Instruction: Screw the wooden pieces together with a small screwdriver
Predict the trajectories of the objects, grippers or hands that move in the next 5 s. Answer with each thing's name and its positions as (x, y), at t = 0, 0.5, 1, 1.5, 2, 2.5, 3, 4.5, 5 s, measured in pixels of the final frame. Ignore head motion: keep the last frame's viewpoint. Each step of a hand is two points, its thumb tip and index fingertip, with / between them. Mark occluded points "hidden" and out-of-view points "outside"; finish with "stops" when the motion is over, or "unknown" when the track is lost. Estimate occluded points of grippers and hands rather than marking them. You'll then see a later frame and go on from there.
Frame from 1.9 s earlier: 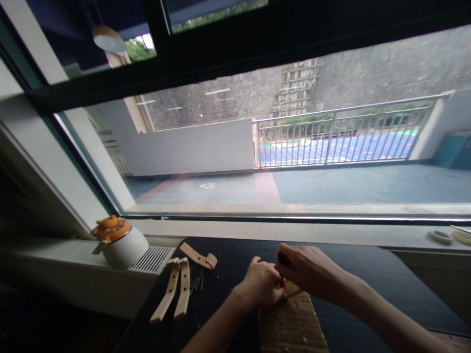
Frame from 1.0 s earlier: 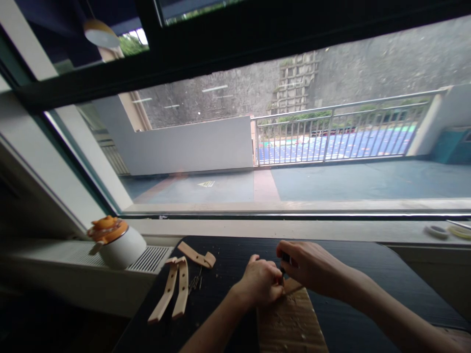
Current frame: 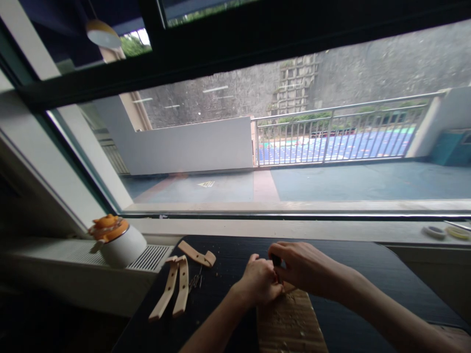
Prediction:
left hand: (282, 286)/(281, 287) (283, 286)/(282, 288) (282, 286)/(282, 288) (282, 286)/(281, 288) (282, 286)/(280, 288) (283, 287)/(281, 289) (282, 287)/(282, 283) (274, 286)/(275, 270) (289, 290)/(287, 285)

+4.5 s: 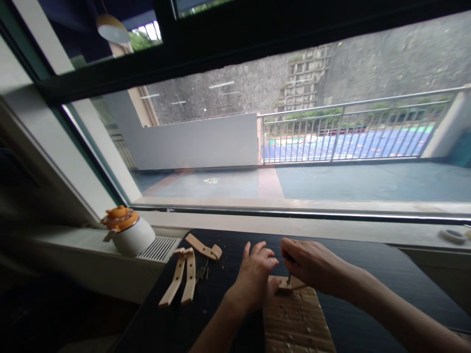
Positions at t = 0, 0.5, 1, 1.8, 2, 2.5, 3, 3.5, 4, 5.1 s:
light wooden piece: (290, 283) (296, 284) stops
left hand: (281, 281)/(282, 266) (296, 286)/(294, 281) (293, 281)/(289, 287) (289, 281)/(293, 282) stops
right hand: (288, 258)/(288, 261) (288, 260)/(288, 262) (294, 264)/(291, 264) (291, 263)/(289, 265) (295, 263)/(290, 266) (299, 263)/(292, 267) (296, 266)/(290, 266) (296, 264)/(293, 265) (297, 261)/(294, 263) (293, 266)/(294, 264)

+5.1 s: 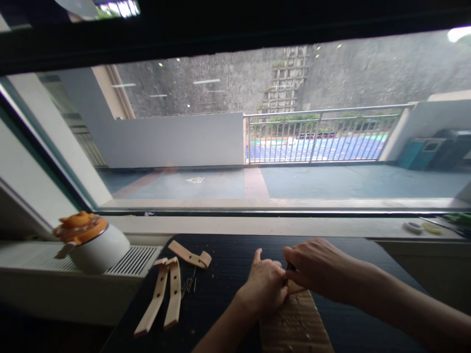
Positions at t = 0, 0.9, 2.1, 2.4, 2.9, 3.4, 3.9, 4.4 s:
small black-handled screwdriver: (289, 269) (290, 270) (292, 268) (291, 267) (293, 265) (289, 261) stops
right hand: (293, 270)/(293, 267) (298, 263)/(294, 269) (301, 264)/(298, 271) (297, 268)/(293, 268) (297, 267)/(291, 268) (287, 261)/(273, 252) (287, 255)/(276, 244) (286, 258)/(273, 246)

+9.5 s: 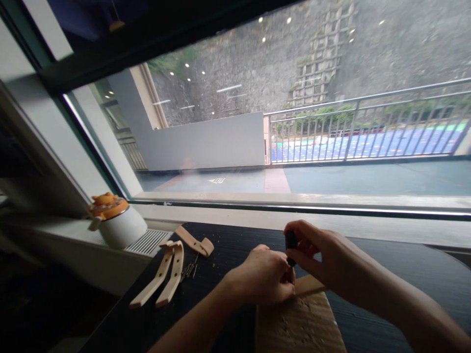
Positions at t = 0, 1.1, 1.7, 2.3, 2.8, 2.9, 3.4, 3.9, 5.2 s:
small black-handled screwdriver: (291, 248) (293, 247) (292, 246) (294, 248) (296, 246) (297, 248) (302, 243) (300, 242) (293, 252)
left hand: (291, 283)/(285, 289) (291, 284)/(289, 291) (285, 279)/(293, 288) (289, 298)/(284, 293) (290, 298)/(280, 292) (290, 298)/(280, 291) (291, 299)/(283, 293) (293, 299)/(288, 288) (288, 288)/(292, 293)
right hand: (290, 251)/(284, 239) (288, 246)/(284, 240) (290, 245)/(280, 234) (291, 246)/(283, 236) (291, 244)/(287, 237) (292, 244)/(288, 236) (294, 237)/(291, 233) (296, 236)/(293, 231) (290, 252)/(279, 240)

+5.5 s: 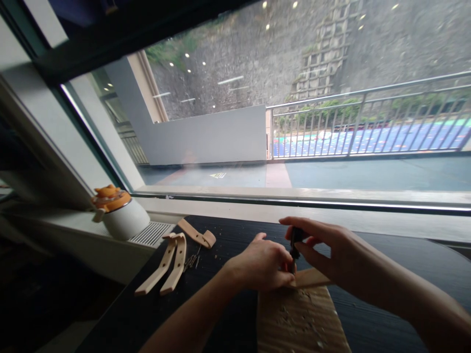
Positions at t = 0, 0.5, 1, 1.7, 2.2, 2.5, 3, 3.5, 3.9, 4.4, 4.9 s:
left hand: (293, 280)/(294, 282) (294, 279)/(295, 282) (296, 281)/(295, 282) (296, 282)/(295, 281) (295, 280)/(295, 281) (297, 281)/(295, 281) (297, 281)/(296, 280) (297, 281)/(295, 282) (297, 282)/(295, 281) (296, 281)/(295, 281) (298, 290)/(295, 282)
right hand: (296, 244)/(278, 226) (294, 241)/(281, 227) (295, 237)/(281, 226) (296, 234)/(284, 226) (298, 235)/(283, 228) (293, 237)/(280, 227) (294, 237)/(285, 227) (296, 233)/(288, 227) (301, 233)/(287, 225) (297, 232)/(285, 224) (296, 229)/(289, 222)

